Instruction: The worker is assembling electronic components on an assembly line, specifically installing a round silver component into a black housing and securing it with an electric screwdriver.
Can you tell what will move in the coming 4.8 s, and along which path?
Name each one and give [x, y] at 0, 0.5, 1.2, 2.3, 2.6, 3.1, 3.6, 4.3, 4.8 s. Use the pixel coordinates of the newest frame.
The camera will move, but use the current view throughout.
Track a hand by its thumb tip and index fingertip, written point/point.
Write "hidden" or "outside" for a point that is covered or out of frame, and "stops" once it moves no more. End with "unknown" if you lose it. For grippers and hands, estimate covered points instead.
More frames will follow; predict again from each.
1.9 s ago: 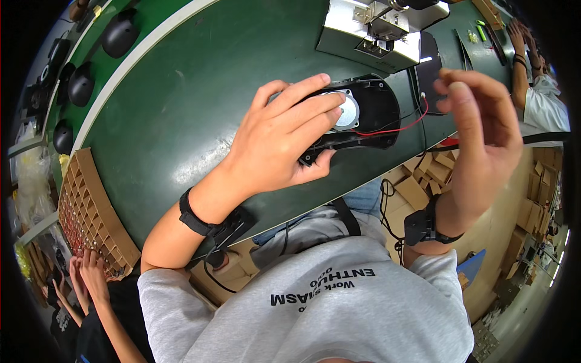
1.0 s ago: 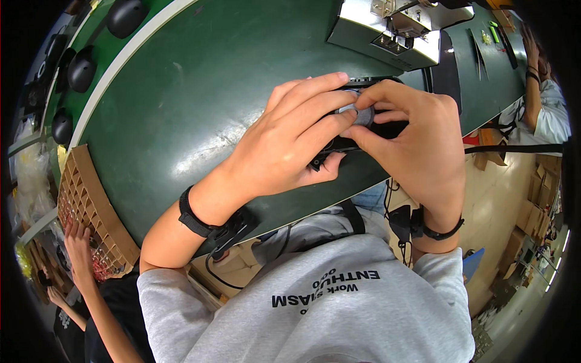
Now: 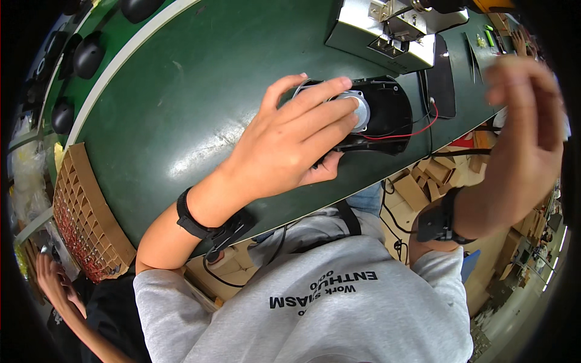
yellow electric screwdriver: [481, 5] hidden hidden [457, 73] [441, 66] [402, 43] [519, 58] hidden [509, 153]
left hand: [328, 148]/[353, 120] [336, 164]/[354, 128] [338, 151]/[354, 129] [347, 147]/[357, 130] [347, 149]/[357, 130] [347, 159]/[352, 134] [344, 149]/[357, 131] [327, 159]/[354, 131] [334, 157]/[356, 132]

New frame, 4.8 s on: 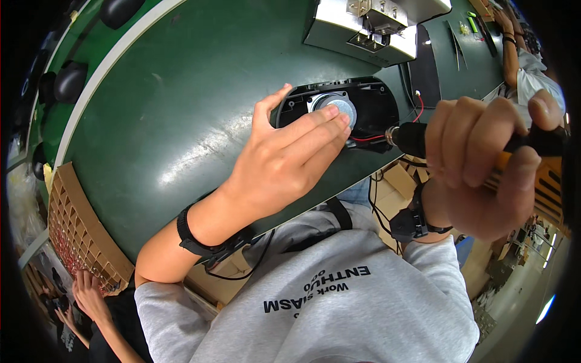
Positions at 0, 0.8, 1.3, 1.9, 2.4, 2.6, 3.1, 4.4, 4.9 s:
black plastic housing: [340, 114] [338, 115] [340, 113] [341, 113] [263, 84] outside outside hidden hidden
round silver speaker: [335, 113] [335, 112] [336, 111] [337, 111] [258, 78] hidden hidden hidden hidden
black plastic housing: hidden hidden hidden hidden [47, 70] [47, 70] [47, 70] [344, 141] [342, 136]
yellow electric screwdriver: [504, 163] [483, 147] [480, 148] [478, 146] [557, 144] [498, 29] [437, 26] outside hidden
left hand: [322, 158]/[344, 132] [323, 157]/[342, 134] [323, 155]/[343, 131] [324, 154]/[344, 128] [260, 131]/[265, 93] [150, 16]/[122, 1] outside [311, 168]/[357, 89] [325, 161]/[341, 93]

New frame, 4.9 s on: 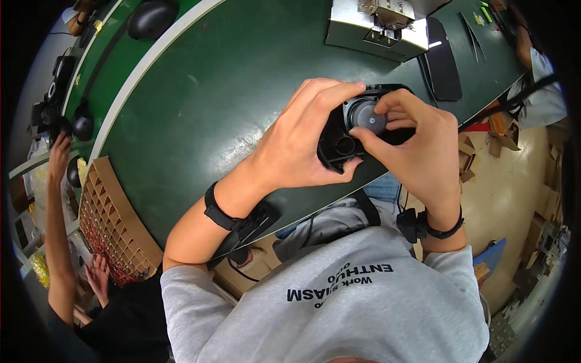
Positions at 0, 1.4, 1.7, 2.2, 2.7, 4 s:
black plastic housing: [363, 125] [373, 115] [372, 117] [374, 116] [372, 112] [363, 112]
yellow electric screwdriver: hidden outside hidden [508, 27] [456, 76] [469, 86]
left hand: [352, 153]/[360, 85] [355, 155]/[371, 130] [357, 155]/[368, 134] [362, 150]/[372, 135] [367, 148]/[373, 133] [364, 155]/[369, 134]

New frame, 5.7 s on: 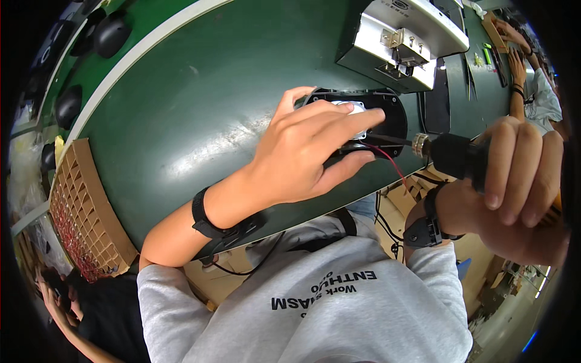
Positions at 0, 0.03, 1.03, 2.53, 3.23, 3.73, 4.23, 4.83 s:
black plastic housing: [361, 123] [360, 123] [357, 116] [356, 128] [361, 131] [366, 122] outside outside
round silver speaker: [351, 118] [352, 118] [352, 115] [352, 125] [356, 130] [357, 119] [302, 19] outside
yellow electric screwdriver: [508, 177] [509, 179] [497, 195] [470, 166] [461, 162] [534, 213] [526, 140] [517, 191]
left hand: [354, 156]/[368, 114] [355, 154]/[368, 122] [356, 150]/[350, 136] [341, 161]/[360, 132] [342, 157]/[360, 133] [345, 159]/[363, 127] outside outside
right hand: [562, 227]/[554, 194] [560, 233]/[554, 201] [540, 265]/[549, 245] [476, 222]/[494, 129] [476, 212]/[503, 132] [455, 174]/[470, 130] [481, 115]/[487, 68] [442, 163]/[455, 128]

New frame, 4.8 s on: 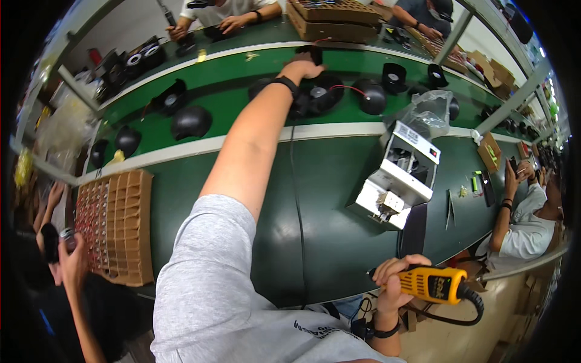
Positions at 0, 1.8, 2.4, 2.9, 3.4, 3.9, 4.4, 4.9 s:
black plastic housing: [310, 56] [308, 216] [333, 252] [330, 258] [322, 249] [323, 246] [327, 249] [339, 252]
round silver speaker: hidden [299, 214] [335, 233] [338, 247] stops
yellow electric screwdriver: [425, 282] [439, 170] [439, 170] [439, 170] [439, 170] [439, 170] [439, 170] [442, 190]
left hand: [323, 65]/[309, 58] [287, 233]/[292, 193] [313, 254]/[344, 207] [327, 269]/[342, 226] [326, 263]/[341, 227] [327, 264]/[342, 229] [321, 268]/[339, 253] [322, 264]/[336, 252]
right hand: [394, 275]/[411, 256] [314, 267]/[334, 243] [344, 241]/[347, 227] [341, 257]/[352, 248] [339, 256]/[352, 244] [341, 257]/[352, 246] [349, 262]/[355, 244] [443, 195]/[465, 183]

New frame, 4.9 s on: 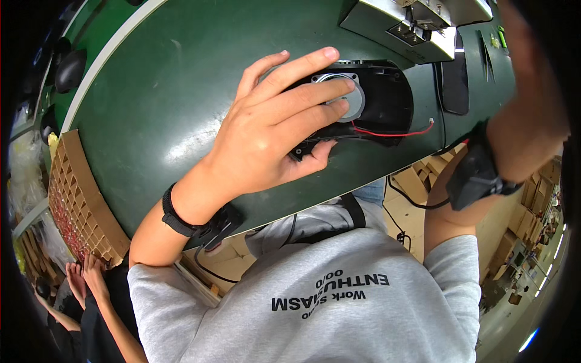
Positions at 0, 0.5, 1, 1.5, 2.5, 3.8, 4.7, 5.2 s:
yellow electric screwdriver: hidden hidden hidden [449, 31] [308, 2] hidden [498, 124] [494, 139]
left hand: [320, 136]/[339, 109] [324, 144]/[353, 119] [337, 139]/[355, 117] [346, 138]/[357, 120] [345, 150]/[353, 119] [324, 145]/[348, 118] [331, 145]/[352, 119] [333, 143]/[352, 121]

